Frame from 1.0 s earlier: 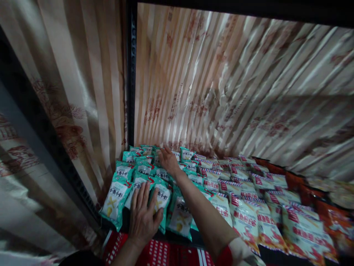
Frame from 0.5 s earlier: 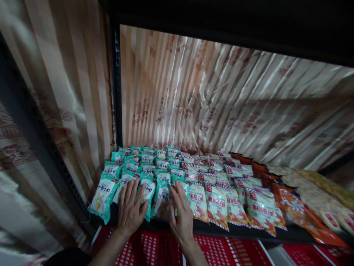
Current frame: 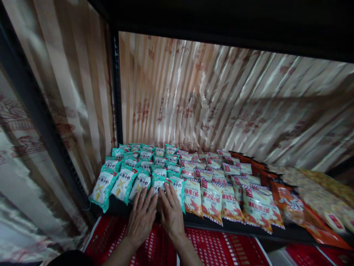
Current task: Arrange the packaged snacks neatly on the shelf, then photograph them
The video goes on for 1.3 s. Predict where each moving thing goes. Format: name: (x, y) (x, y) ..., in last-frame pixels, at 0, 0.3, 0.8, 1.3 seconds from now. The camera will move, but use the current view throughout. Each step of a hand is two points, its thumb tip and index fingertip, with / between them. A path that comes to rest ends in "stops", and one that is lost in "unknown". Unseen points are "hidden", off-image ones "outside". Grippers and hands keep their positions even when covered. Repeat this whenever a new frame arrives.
left hand: (153, 208)/(158, 195) (160, 206)/(163, 191) (163, 204)/(165, 189) (164, 206)/(168, 192)
right hand: (164, 203)/(159, 189) (171, 205)/(172, 190) (171, 200)/(173, 187) (179, 203)/(182, 189)

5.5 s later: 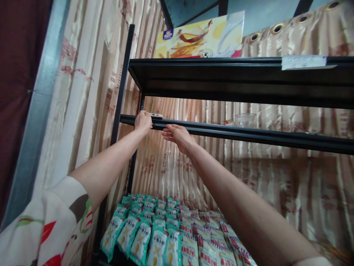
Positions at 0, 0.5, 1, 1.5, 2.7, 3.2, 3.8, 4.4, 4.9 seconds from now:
smartphone in a white case: (155, 116) (155, 115) (155, 115) (157, 116) (161, 188) (155, 251) outside outside outside
left hand: (147, 113)/(148, 113) (147, 110)/(151, 113) (149, 113)/(150, 112) (150, 117)/(152, 116) (150, 186)/(175, 193) (143, 248)/(167, 255) outside outside outside
right hand: (168, 126)/(165, 127) (162, 114)/(157, 117) (161, 115)/(158, 114) (165, 119)/(164, 119) (171, 216)/(162, 221) outside outside outside outside

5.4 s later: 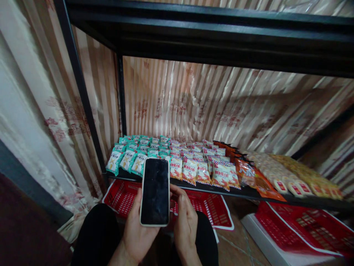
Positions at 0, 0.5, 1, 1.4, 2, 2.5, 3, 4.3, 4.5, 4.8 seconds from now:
smartphone in a white case: (155, 192) (156, 193) (156, 195) (155, 196) (154, 177) (156, 158) (156, 156) (152, 157) stops
left hand: (146, 190)/(157, 187) (144, 189)/(160, 185) (143, 192)/(161, 189) (143, 193)/(158, 190) (144, 173)/(157, 171) (149, 157)/(158, 155) (149, 155)/(158, 153) (146, 158)/(153, 154) stops
right hand: (180, 195)/(169, 188) (183, 195)/(169, 188) (183, 196)/(170, 190) (190, 198)/(178, 186) (186, 184)/(172, 175) (178, 159)/(167, 155) (176, 153)/(169, 149) (162, 160)/(155, 155) stops

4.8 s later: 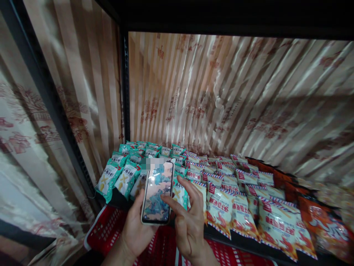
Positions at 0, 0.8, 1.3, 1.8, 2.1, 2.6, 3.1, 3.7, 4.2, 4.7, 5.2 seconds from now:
smartphone in a white case: (158, 191) (156, 192) (157, 192) (157, 192) (158, 193) (158, 192) (163, 187) (162, 188) (159, 186) (159, 186) (156, 183)
left hand: (147, 190)/(160, 186) (144, 191)/(158, 188) (146, 190)/(159, 186) (146, 192)/(160, 187) (147, 192)/(161, 188) (147, 190)/(160, 186) (153, 185)/(165, 181) (152, 185)/(164, 183) (150, 184)/(161, 181) (149, 183)/(161, 180) (146, 181)/(161, 179)
right hand: (181, 218)/(163, 197) (179, 219)/(163, 200) (179, 219)/(162, 200) (178, 222)/(162, 202) (177, 222)/(161, 204) (178, 218)/(163, 201) (184, 212)/(169, 196) (180, 209)/(167, 195) (179, 208)/(167, 194) (182, 207)/(169, 192) (181, 192)/(173, 177)

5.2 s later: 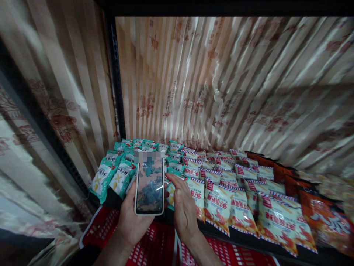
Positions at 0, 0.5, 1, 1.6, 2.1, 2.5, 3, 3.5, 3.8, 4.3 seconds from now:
right hand: (176, 192)/(167, 177) (172, 195)/(164, 178) (174, 195)/(163, 180) (176, 194)/(164, 181) (177, 193)/(164, 182) (177, 194)/(165, 183) (178, 193)/(165, 183) (178, 193)/(165, 183) (180, 194)/(167, 184) (180, 194)/(167, 186)

